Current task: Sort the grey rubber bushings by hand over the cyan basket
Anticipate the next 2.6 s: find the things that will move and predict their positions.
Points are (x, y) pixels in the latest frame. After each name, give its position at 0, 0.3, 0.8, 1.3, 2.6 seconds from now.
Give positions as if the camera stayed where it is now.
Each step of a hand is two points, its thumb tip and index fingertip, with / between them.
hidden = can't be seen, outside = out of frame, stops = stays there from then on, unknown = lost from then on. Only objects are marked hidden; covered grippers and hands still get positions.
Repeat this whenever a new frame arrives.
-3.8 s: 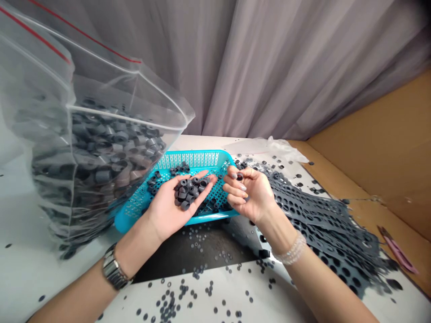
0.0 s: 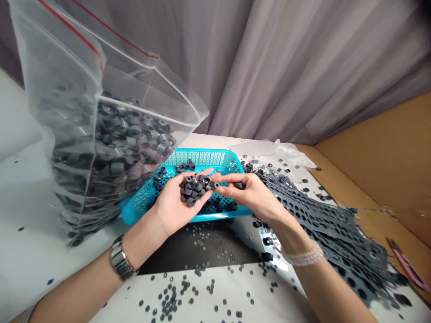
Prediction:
grey rubber bushing: (216, 185) (232, 167) (247, 175) hidden hidden
right hand: (219, 188)/(212, 184) (236, 168)/(229, 173) (248, 167)/(245, 169) outside (217, 183)/(214, 175)

